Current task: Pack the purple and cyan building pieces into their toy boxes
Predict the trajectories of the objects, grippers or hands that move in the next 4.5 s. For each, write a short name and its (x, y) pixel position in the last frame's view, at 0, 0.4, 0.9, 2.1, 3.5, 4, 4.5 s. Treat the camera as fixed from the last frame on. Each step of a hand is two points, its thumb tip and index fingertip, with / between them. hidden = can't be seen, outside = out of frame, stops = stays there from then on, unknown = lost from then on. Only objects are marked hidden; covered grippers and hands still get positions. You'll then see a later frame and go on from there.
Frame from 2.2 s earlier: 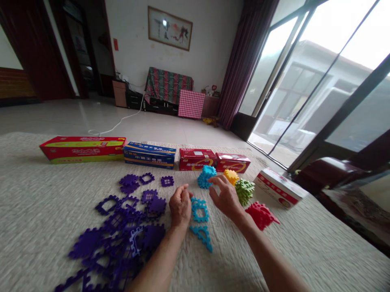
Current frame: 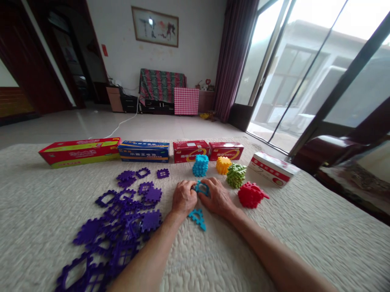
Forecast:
cyan square frame piece: (202, 188) (203, 186) (204, 183) (203, 157) hidden hidden hidden
cyan triangle piece: (197, 218) (197, 218) (197, 218) (197, 218) (210, 201) (211, 198) (208, 197)
cyan triangle piece: hidden (195, 202) (195, 202) (195, 202) (204, 199) stops
left hand: (190, 190)/(197, 184) (190, 184)/(194, 178) (191, 183)/(196, 178) (181, 180)/(185, 175) (191, 189)/(194, 185) (194, 189)/(201, 185) (193, 187)/(200, 182)
right hand: (201, 194)/(200, 183) (202, 190)/(202, 181) (203, 187)/(205, 182) (204, 158)/(201, 149) (215, 207)/(210, 198) (215, 202)/(208, 194) (209, 202)/(203, 191)

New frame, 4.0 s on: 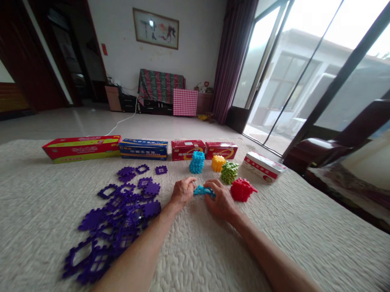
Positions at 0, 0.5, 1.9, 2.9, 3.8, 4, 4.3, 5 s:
cyan triangle piece: (205, 191) (203, 191) (197, 151) hidden hidden hidden hidden hidden
cyan triangle piece: (200, 190) (199, 190) (197, 153) hidden hidden hidden hidden hidden
pile of purple building pieces: (119, 223) (119, 223) (119, 223) (119, 223) (127, 219) (132, 219) (145, 221) (153, 211)
left hand: (190, 184)/(197, 180) (190, 183)/(196, 178) (184, 178)/(188, 175) (183, 181)/(189, 176) (120, 201)/(123, 195) (125, 202)/(128, 196) (141, 200)/(146, 193) (161, 167)/(165, 163)
right hand: (209, 195)/(203, 188) (204, 195)/(198, 186) (202, 153)/(201, 149) (203, 190)/(198, 184) (129, 251)/(138, 214) (139, 246)/(143, 219) (169, 226)/(162, 219) (183, 191)/(179, 187)

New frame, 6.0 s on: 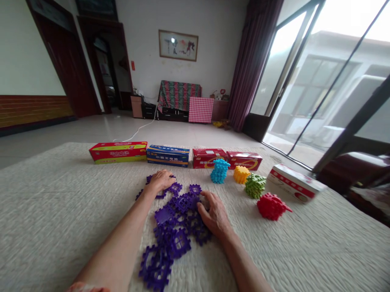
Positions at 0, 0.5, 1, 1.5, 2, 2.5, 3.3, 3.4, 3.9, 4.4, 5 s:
purple square window piece: (195, 189) (195, 189) (195, 189) (195, 189) (195, 189) (195, 189) (198, 197) (196, 201) (202, 197) (202, 198) (199, 185)
purple solid square piece: (150, 178) (150, 178) (152, 187) (166, 197) stops
pile of purple building pieces: (177, 225) (177, 224) (177, 228) (175, 227) (174, 230) stops
left hand: (174, 179)/(173, 179) (183, 187)/(177, 193) (163, 182)/(164, 180) (174, 184)/(172, 192) (157, 180)/(161, 179) (163, 186)/(166, 191) (167, 185)/(170, 185) (167, 185)/(170, 185) (167, 186)/(170, 184) (160, 180)/(163, 179) (162, 179)/(165, 181)
right hand: (201, 204)/(200, 194) (202, 203)/(199, 198) (200, 202)/(198, 193) (200, 200)/(198, 197) (204, 199)/(201, 195) (204, 200)/(201, 195) (207, 204)/(199, 193) (205, 206)/(196, 197) (210, 195)/(207, 188) (207, 205)/(204, 195) (206, 191)/(201, 185)

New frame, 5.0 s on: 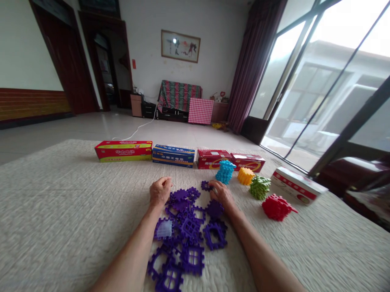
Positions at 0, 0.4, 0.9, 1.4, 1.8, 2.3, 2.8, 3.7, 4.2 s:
purple solid square piece: (214, 209) (214, 209) (214, 209) (215, 210) (220, 199) (217, 192) (211, 183) stops
right hand: (212, 191)/(207, 185) (210, 191)/(205, 189) (220, 186)/(214, 184) (221, 217)/(209, 210) (225, 199)/(224, 189) (220, 199)/(215, 189) (214, 190)/(210, 182) stops

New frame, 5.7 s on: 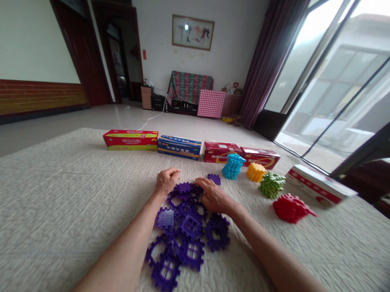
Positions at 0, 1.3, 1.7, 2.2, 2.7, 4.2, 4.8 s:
purple square frame piece: (196, 191) (200, 192) (206, 194) (215, 175) stops
purple solid square piece: (183, 187) (183, 187) (183, 187) (183, 187) (183, 187) (184, 188) (195, 190)
right hand: (206, 197)/(193, 185) (201, 197)/(201, 188) (208, 201)/(204, 191) (216, 179)/(215, 173) (216, 184)/(213, 175) (187, 206)/(179, 195) (206, 195)/(195, 191)

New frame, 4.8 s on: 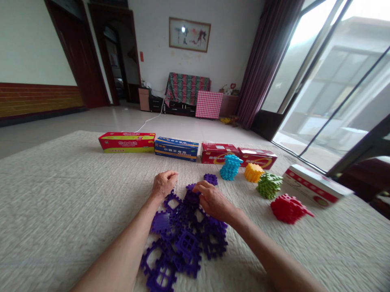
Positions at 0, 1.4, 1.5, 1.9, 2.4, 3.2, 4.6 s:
purple solid square piece: (193, 191) (201, 197) (202, 197) (208, 182) (212, 176) (210, 177) (213, 183)
pile of purple building pieces: (182, 234) (182, 234) (182, 234) (182, 234) (182, 234) (182, 234) (183, 227)
left hand: (176, 176)/(178, 175) (176, 176)/(178, 175) (176, 176)/(178, 176) (176, 176)/(178, 176) (176, 176)/(178, 176) (175, 175)/(176, 173) (177, 262)/(180, 225)
right hand: (203, 197)/(192, 193) (208, 207)/(199, 193) (210, 206)/(199, 195) (214, 191)/(206, 180) (216, 185)/(209, 173) (213, 186)/(205, 180) (195, 266)/(197, 232)

